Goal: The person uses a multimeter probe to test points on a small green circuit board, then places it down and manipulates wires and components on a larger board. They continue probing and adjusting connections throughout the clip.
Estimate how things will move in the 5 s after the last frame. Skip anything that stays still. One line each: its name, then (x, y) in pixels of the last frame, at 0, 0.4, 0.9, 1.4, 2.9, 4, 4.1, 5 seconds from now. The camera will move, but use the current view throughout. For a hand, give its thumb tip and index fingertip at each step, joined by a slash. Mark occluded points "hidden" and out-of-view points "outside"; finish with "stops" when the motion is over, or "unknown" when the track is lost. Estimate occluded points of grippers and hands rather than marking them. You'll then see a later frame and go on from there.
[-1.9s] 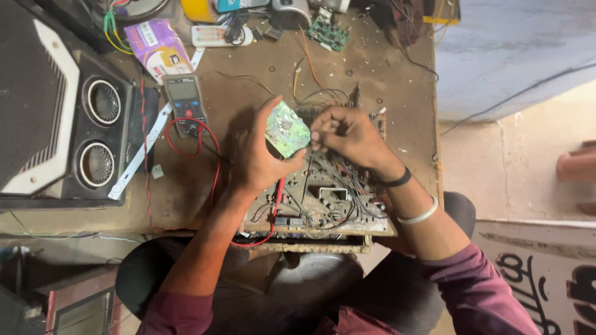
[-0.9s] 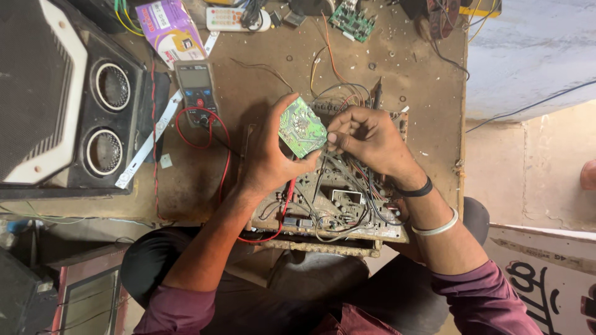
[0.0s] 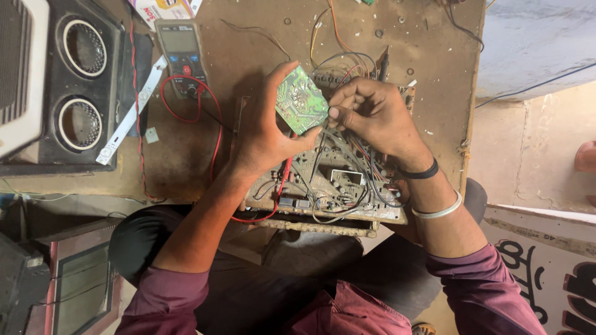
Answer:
small green circuit board: (302, 100) (303, 104) (305, 108) (313, 116) (311, 121) stops
thin black wire with bare tip: (319, 151) (318, 153) (317, 157) (312, 165) hidden hidden hidden hidden
left hand: (316, 130)/(293, 64) (316, 130)/(297, 68) (317, 138)/(296, 72) (322, 145)/(314, 82) (320, 157)/(309, 85) stops
right hand: (333, 112)/(333, 105) (332, 115)/(325, 100) (338, 105)/(339, 98) (339, 112)/(342, 99) (340, 109)/(340, 99) (334, 118)/(335, 112) (333, 118)/(334, 112) (346, 105)/(349, 103)

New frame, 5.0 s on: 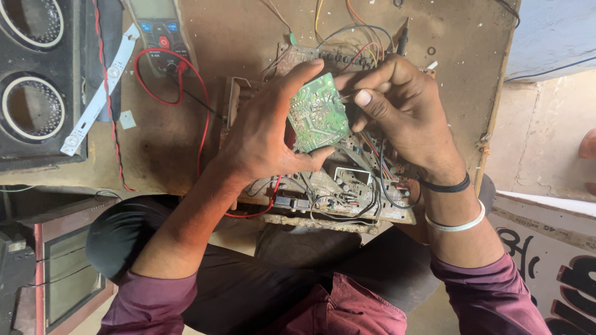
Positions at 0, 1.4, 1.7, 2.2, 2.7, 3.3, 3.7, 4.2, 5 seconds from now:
left hand: (326, 154)/(315, 65) (327, 157)/(315, 67) (328, 158)/(316, 65) (329, 156)/(322, 64) (327, 161)/(321, 65) (330, 161)/(321, 61) (332, 154)/(314, 53) stops
right hand: (359, 94)/(363, 91) (358, 95)/(359, 92) (357, 96)/(358, 91) (353, 97)/(355, 95) (352, 95)/(356, 93) (347, 99)/(350, 95) stops

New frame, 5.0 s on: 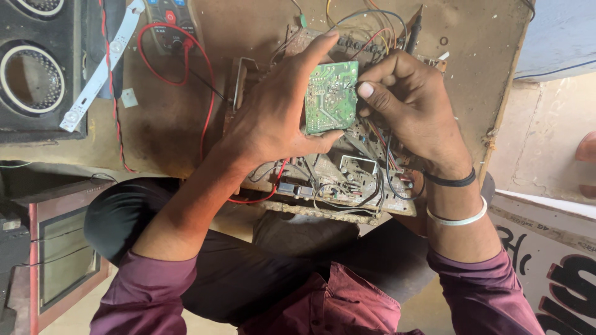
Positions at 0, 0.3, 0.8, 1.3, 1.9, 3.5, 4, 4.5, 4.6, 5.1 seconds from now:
small green circuit board: (331, 97) (331, 97) (330, 97) (334, 92) (340, 93) (305, 80) (306, 80) (307, 79) (308, 79) (314, 90)
left hand: (337, 137)/(329, 34) (336, 135)/(333, 36) (336, 137)/(331, 37) (338, 135)/(314, 30) (343, 136)/(332, 29) (324, 116)/(306, 48) unknown
right hand: (361, 88)/(365, 85) (360, 88)/(366, 85) (362, 84)/(367, 82) (365, 83)/(370, 83) (371, 85)/(373, 84) (375, 91)/(361, 82) (358, 92)/(347, 84) (366, 92)/(356, 84) (364, 89)/(356, 78) (358, 83)/(358, 75)

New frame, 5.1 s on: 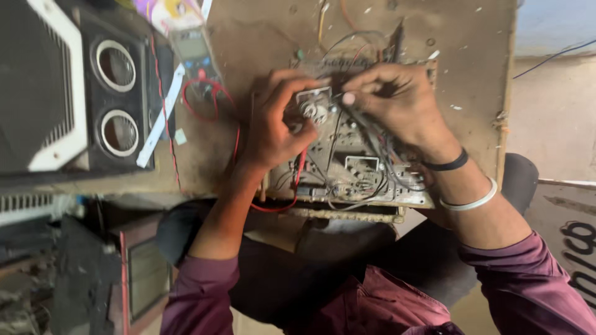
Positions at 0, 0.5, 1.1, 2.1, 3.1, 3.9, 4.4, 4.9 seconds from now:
small green circuit board: (311, 109) (305, 104) (307, 107) (306, 103) (315, 102) (322, 101) stops
thin black wire with bare tip: (335, 132) (319, 139) stops
left hand: (306, 123)/(311, 88) (309, 119)/(306, 71) (320, 125)/(308, 63) (319, 124)/(308, 56) (319, 127)/(308, 60) (315, 118)/(310, 62) (316, 114)/(302, 103) (317, 114)/(303, 103)
right hand: (349, 96)/(348, 89) (331, 110)/(331, 100) (329, 109)/(325, 98) (333, 111)/(325, 101) (324, 131)/(321, 63) (325, 129)/(319, 79) stops

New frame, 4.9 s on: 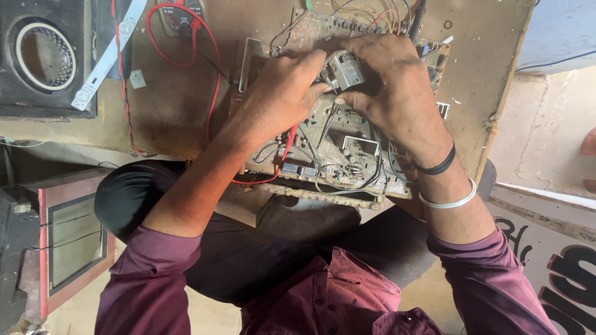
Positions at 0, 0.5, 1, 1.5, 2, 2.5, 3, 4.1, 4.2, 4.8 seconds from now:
small green circuit board: (341, 73) (342, 73) (345, 69) (341, 58) (337, 66) (336, 63) (336, 65) (330, 68) (331, 69) (328, 73)
thin black wire with bare tip: (327, 121) (328, 121) (331, 120) (338, 113) stops
left hand: (329, 88)/(316, 72) (328, 87)/(315, 75) (332, 85)/(330, 55) (334, 78)/(334, 14) (333, 73)/(335, 34) (327, 71)/(334, 43) (330, 73)/(336, 39) (312, 84)/(314, 59) (314, 86)/(315, 63) (311, 90)/(309, 76)
right hand: (336, 105)/(347, 43) (338, 104)/(347, 45) (343, 102)/(352, 38) (344, 88)/(366, 42) (351, 79)/(356, 64) (354, 83)/(354, 69) stops

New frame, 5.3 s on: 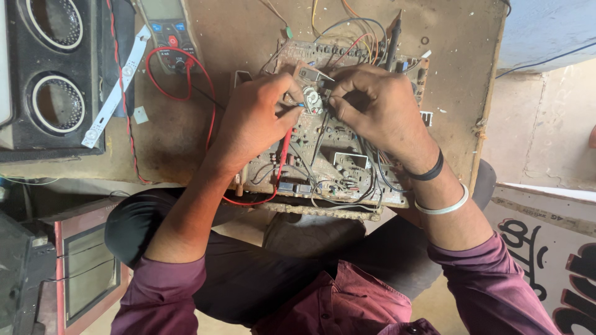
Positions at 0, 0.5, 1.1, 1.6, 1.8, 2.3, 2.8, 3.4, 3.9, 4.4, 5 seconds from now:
small green circuit board: (312, 94) (308, 92) (309, 94) (310, 95) (320, 92) (328, 81) (331, 80) (327, 76) (335, 83) (333, 108) (329, 119)
thin black wire with bare tip: (321, 131) (321, 137) (320, 139) (320, 141) (327, 142) hidden hidden hidden hidden hidden hidden
left hand: (302, 111)/(294, 95) (298, 111)/(288, 93) (297, 110)/(288, 87) (300, 112)/(290, 86) (307, 111)/(300, 85) (321, 123)/(323, 96) (317, 121)/(320, 103) (312, 120)/(324, 91) (324, 114)/(333, 84) (340, 121)/(332, 90) (335, 132)/(326, 100)
right hand: (335, 101)/(337, 96) (333, 116)/(333, 109) (331, 120)/(332, 112) (332, 123)/(333, 115) (336, 122)/(336, 113) (342, 118)/(345, 108) (340, 119)/(344, 108) (337, 115)/(339, 103) (340, 115)/(340, 96) (355, 109)/(351, 94) (352, 112)/(347, 100)

